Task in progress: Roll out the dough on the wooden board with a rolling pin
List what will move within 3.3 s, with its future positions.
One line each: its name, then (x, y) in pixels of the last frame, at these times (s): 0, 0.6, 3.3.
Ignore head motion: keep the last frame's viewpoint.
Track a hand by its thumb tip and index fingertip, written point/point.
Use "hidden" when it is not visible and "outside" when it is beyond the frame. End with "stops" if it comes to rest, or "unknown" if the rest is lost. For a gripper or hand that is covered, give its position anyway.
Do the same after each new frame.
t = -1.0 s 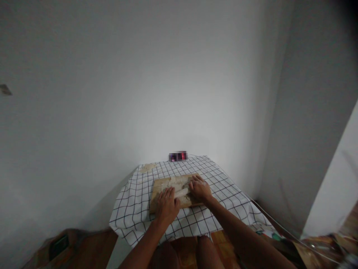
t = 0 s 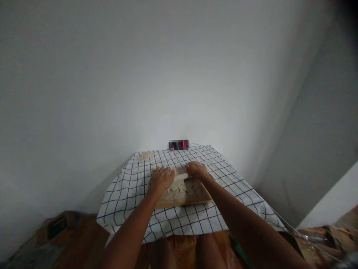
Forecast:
wooden rolling pin: (180, 177) (183, 184) (175, 179)
left hand: (173, 171)/(170, 171) (175, 188)/(175, 180) (153, 169)/(160, 169)
right hand: (188, 165)/(189, 168) (193, 176)/(193, 179) (185, 181)/(193, 179)

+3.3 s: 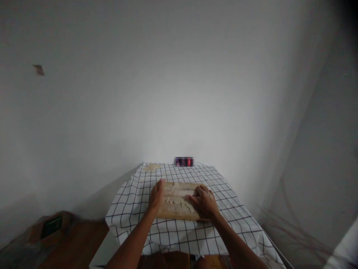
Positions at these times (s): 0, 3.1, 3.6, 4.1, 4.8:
left hand: (161, 180)/(166, 181) (174, 181)/(173, 181) unknown
right hand: (188, 196)/(195, 196) (194, 187)/(194, 193) stops

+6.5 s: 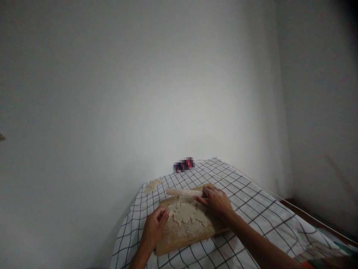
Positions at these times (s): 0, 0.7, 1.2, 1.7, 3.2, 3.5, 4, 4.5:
wooden rolling pin: (189, 194) (189, 193) (189, 193) (189, 191) (196, 180) (196, 181) (189, 201) (191, 214)
left hand: (169, 209)/(169, 218) (174, 220)/(177, 221) (171, 228)/(180, 226) (168, 231)/(178, 219) (172, 229)/(181, 222) (172, 232)/(182, 222) (151, 200)/(158, 191) (180, 199)/(182, 190)
right hand: (197, 196)/(204, 197) (196, 194)/(204, 197) (197, 195)/(204, 198) (197, 194)/(205, 198) (201, 186)/(206, 195) (201, 185)/(206, 194) (195, 202)/(206, 206) (198, 209)/(205, 210)

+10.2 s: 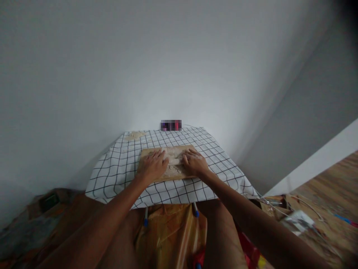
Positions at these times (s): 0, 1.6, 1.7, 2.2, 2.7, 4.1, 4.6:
wooden rolling pin: (175, 161) (170, 155) (172, 156) (172, 161) (172, 158) (173, 159) (174, 162)
left hand: (167, 159)/(166, 152) (162, 147)/(161, 145) (163, 151)/(162, 147) (163, 160)/(163, 152) unknown
right hand: (184, 157)/(182, 157) (179, 145)/(179, 148) (181, 147)/(180, 148) (181, 154)/(180, 157) (180, 149)/(179, 151) (182, 153)/(181, 154) (183, 158)/(182, 154)

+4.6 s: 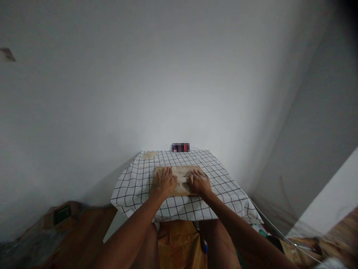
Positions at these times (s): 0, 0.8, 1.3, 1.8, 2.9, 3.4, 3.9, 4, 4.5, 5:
wooden rolling pin: (183, 179) (184, 187) (191, 160) (188, 158) (186, 159) (176, 176) (176, 173) (176, 172) (172, 166) (174, 169)
left hand: (173, 176)/(172, 169) (169, 188)/(171, 178) (162, 169)/(165, 168) (163, 174)/(166, 172) (161, 173)/(164, 166) unknown
right hand: (191, 176)/(190, 172) (194, 188)/(193, 185) (197, 165)/(200, 174) (192, 161)/(194, 172) (191, 161)/(193, 173) (186, 169)/(186, 173) (183, 163)/(184, 167) (183, 162)/(183, 166) (180, 159)/(181, 161) (182, 164)/(182, 166)

